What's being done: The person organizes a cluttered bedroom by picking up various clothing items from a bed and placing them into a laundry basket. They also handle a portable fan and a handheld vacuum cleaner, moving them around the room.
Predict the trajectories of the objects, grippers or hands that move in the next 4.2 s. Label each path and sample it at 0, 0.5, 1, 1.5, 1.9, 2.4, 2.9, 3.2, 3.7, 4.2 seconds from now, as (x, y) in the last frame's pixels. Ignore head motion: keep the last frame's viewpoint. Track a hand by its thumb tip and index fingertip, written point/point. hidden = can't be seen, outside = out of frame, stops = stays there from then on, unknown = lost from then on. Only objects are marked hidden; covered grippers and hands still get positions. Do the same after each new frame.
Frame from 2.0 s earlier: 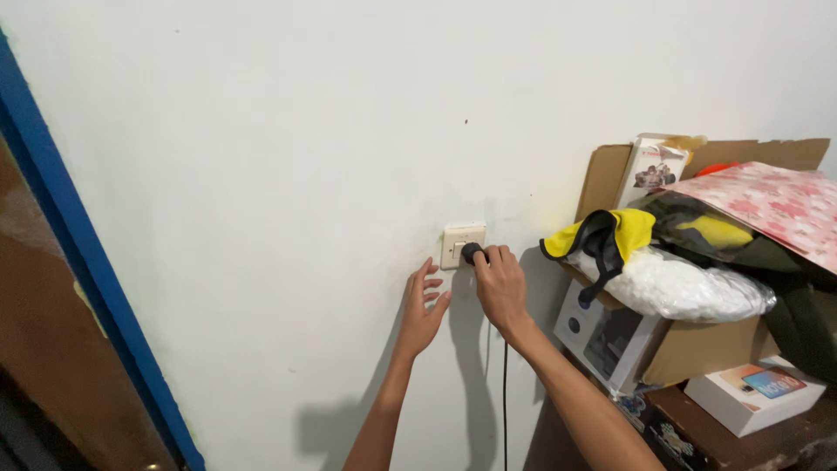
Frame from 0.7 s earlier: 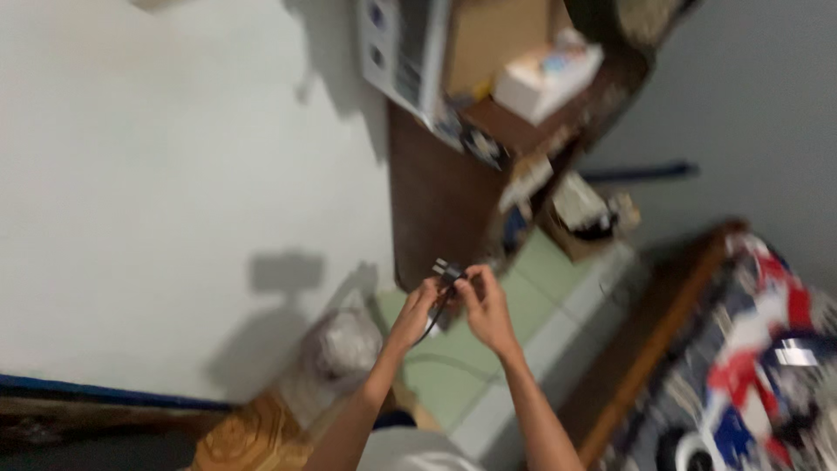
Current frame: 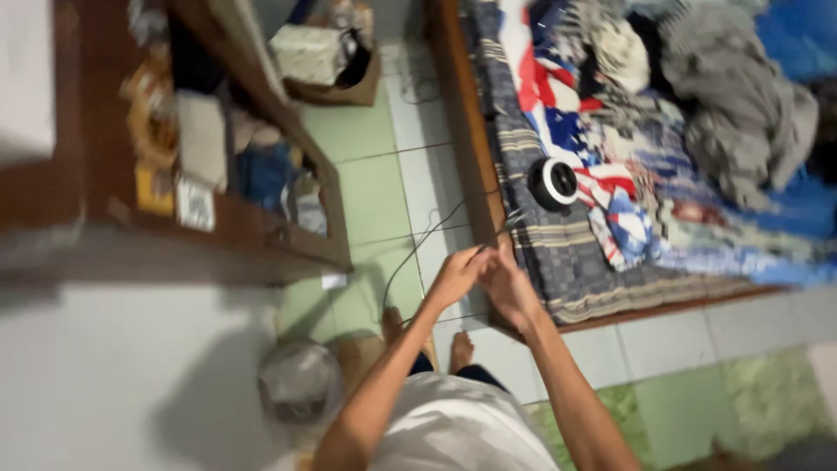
round black and white extension cord reel: (553, 183) (553, 183) (553, 183) (542, 196) (551, 195) (610, 117) (625, 136) (623, 139) (626, 150) (635, 150)
black power plug with cord: (485, 253) (572, 232) (608, 252) (608, 252) (608, 252) hidden hidden hidden hidden hidden
left hand: (483, 254)/(490, 257) (572, 208)/(582, 213) (544, 187)/(541, 180) (538, 174)/(522, 172) (560, 171)/(552, 178) (607, 96)/(597, 114) (653, 92)/(641, 112) (643, 106)/(630, 129) (642, 116)/(635, 135) (656, 110)/(650, 129)
right hand: (508, 245)/(481, 251) (596, 251)/(581, 251) (592, 251)/(585, 251) (539, 233)/(551, 238) (537, 229)/(547, 231) (617, 138)/(636, 114) (631, 152)/(625, 161) (624, 168)/(642, 148) (651, 166)/(663, 158) (643, 161)/(655, 165)

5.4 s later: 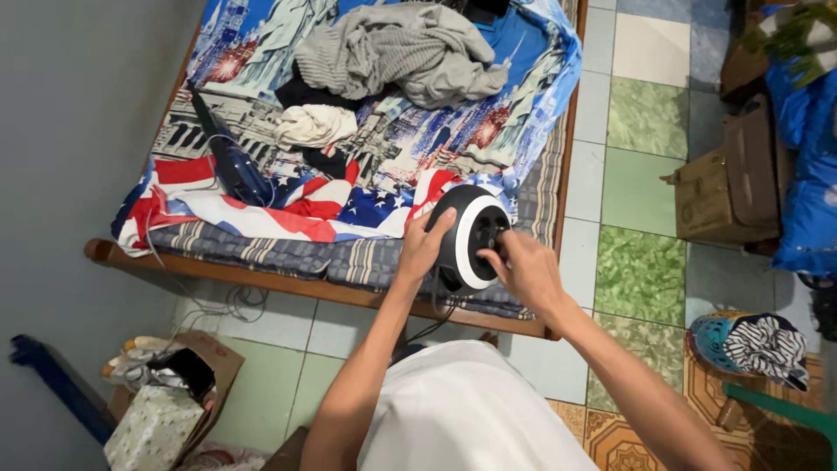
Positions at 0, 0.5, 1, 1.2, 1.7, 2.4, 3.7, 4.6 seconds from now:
round black and white extension cord reel: (471, 238) (464, 252) (459, 246) (457, 246) (461, 251) (463, 244) (450, 238) (453, 249)
left hand: (450, 211)/(460, 214) (445, 226)/(451, 226) (436, 220)/(447, 221) (436, 218)/(447, 220) (437, 222)/(448, 220) (442, 212)/(453, 212) (426, 211)/(437, 207) (428, 220)/(440, 214)
right hand: (483, 256)/(497, 241) (485, 249)/(489, 244) (470, 249)/(484, 254) (484, 269)/(476, 243) (485, 270)/(482, 241) (479, 260)/(483, 236) (463, 243)/(476, 219) (484, 271)/(475, 240)

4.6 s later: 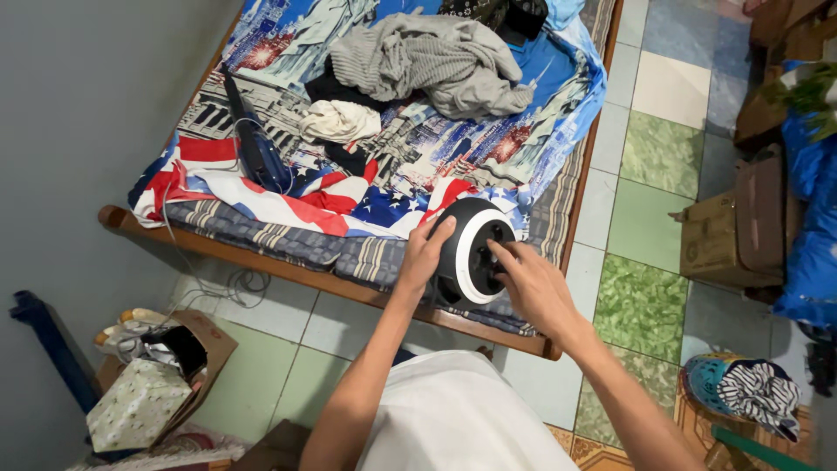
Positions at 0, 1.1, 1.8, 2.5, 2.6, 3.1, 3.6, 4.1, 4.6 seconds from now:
round black and white extension cord reel: (473, 251) (494, 261) (529, 265) (537, 261) (538, 262) (526, 259) (488, 273) (333, 288) (229, 323)
left hand: (451, 220)/(462, 217) (482, 229)/(491, 228) (517, 231)/(522, 241) (527, 225)/(534, 232) (528, 224)/(533, 232) (505, 221)/(513, 228) (451, 265)/(453, 255) (318, 315)/(303, 303) (218, 342)/(222, 343)
right hand: (501, 276)/(497, 245) (511, 280)/(532, 249) (540, 287)/(555, 260) (550, 287)/(559, 259) (548, 279)/(558, 258) (565, 277)/(583, 258) (522, 270)/(526, 251) (346, 285)/(366, 259) (227, 319)/(241, 298)

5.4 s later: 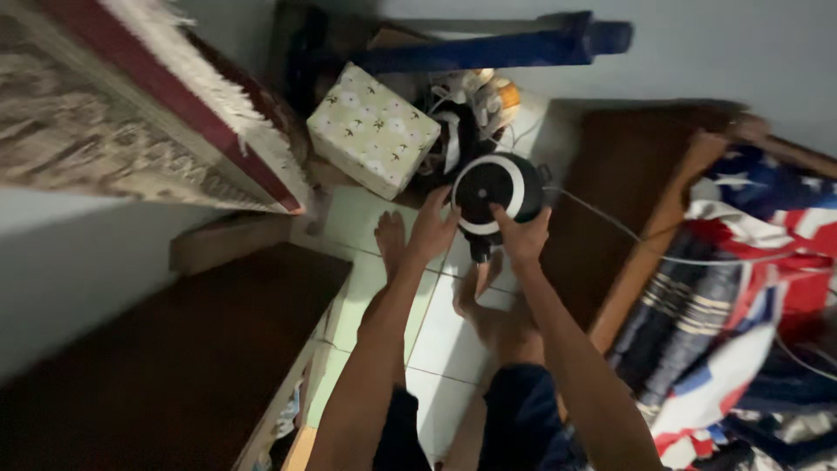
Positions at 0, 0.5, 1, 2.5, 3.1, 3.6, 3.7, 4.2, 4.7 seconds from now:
round black and white extension cord reel: (496, 195) (455, 151) (447, 153) (457, 173) stops
blue and gray corded handheld vacuum cleaner: (785, 412) hidden hidden outside outside outside outside outside outside
left hand: (456, 210)/(448, 188) (425, 174)/(410, 142) (439, 199)/(422, 163) (783, 414)/(759, 381) outside outside outside outside outside
right hand: (492, 206)/(531, 201) (446, 156)/(485, 158) (441, 183)/(479, 175) (753, 393)/(736, 389) outside outside outside outside outside

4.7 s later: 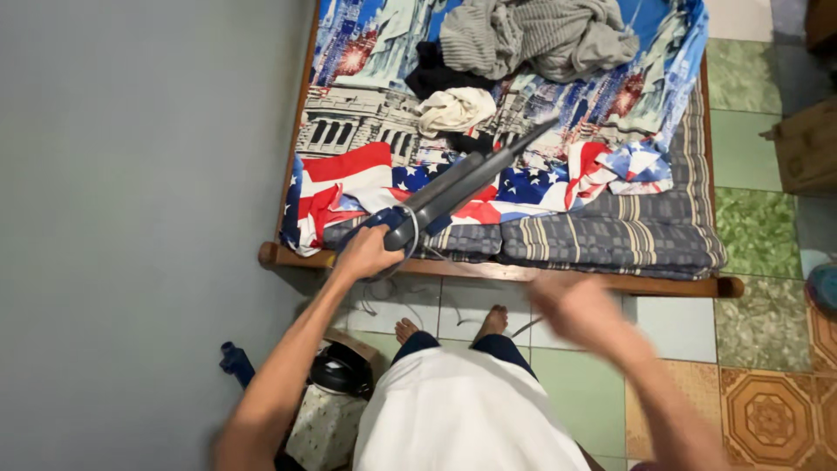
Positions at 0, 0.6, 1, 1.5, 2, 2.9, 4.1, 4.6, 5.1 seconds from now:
blue and gray corded handheld vacuum cleaner: (421, 216) (469, 273) (476, 278) (494, 235) (517, 256) (434, 218) (480, 225) (450, 258) (476, 301)
left hand: (402, 252)/(389, 233) (421, 310)/(416, 284) (423, 317)/(417, 298) (463, 279)/(453, 271) (475, 310)/(466, 291) (429, 259)/(416, 258) (461, 265)/(451, 263) (423, 295)/(411, 278) (429, 343)/(423, 318)
right hand: (540, 300)/(537, 296) (604, 203)/(611, 202) (625, 198)/(623, 197) (486, 258)/(486, 258) (507, 216)/(504, 214) (524, 276)/(522, 270) (485, 276)/(489, 276) (631, 191)/(626, 190) (602, 186)/(595, 182)

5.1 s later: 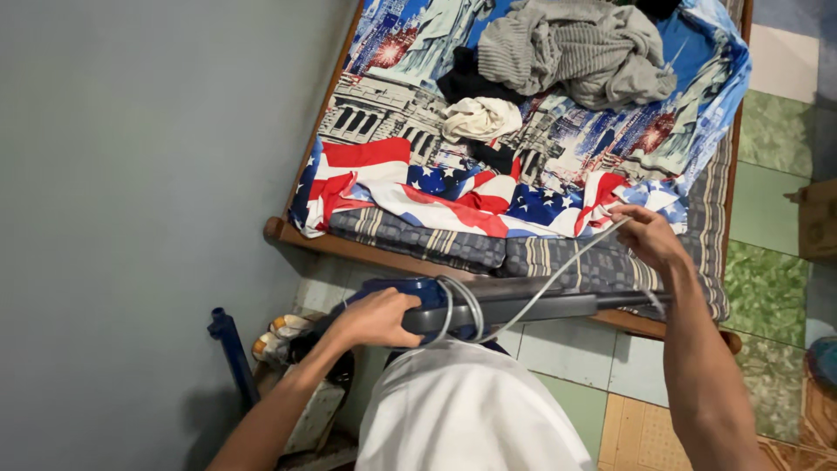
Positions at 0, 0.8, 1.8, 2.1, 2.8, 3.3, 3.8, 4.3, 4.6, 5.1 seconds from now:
blue and gray corded handheld vacuum cleaner: (468, 307) (491, 291) (445, 272) (442, 285) (478, 260) (401, 207) (424, 269) (389, 297) (375, 323) (348, 340)
left hand: (414, 340)/(413, 315) (442, 336)/(437, 316) (404, 310)/(398, 292) (408, 323)/(403, 306) (439, 306)/(431, 291) (396, 246)/(380, 246) (388, 309)/(382, 292) (352, 346)/(348, 316) (341, 380)/(338, 356) (318, 408)/(309, 392)
right hand: (616, 215)/(609, 210) (508, 265)/(505, 263) (595, 201)/(592, 194) (585, 186)/(599, 179) (470, 262)/(470, 264) (477, 311)/(477, 308) (539, 200)/(558, 185) (508, 184)/(514, 178) (475, 196)/(479, 196) (446, 186)/(445, 185)

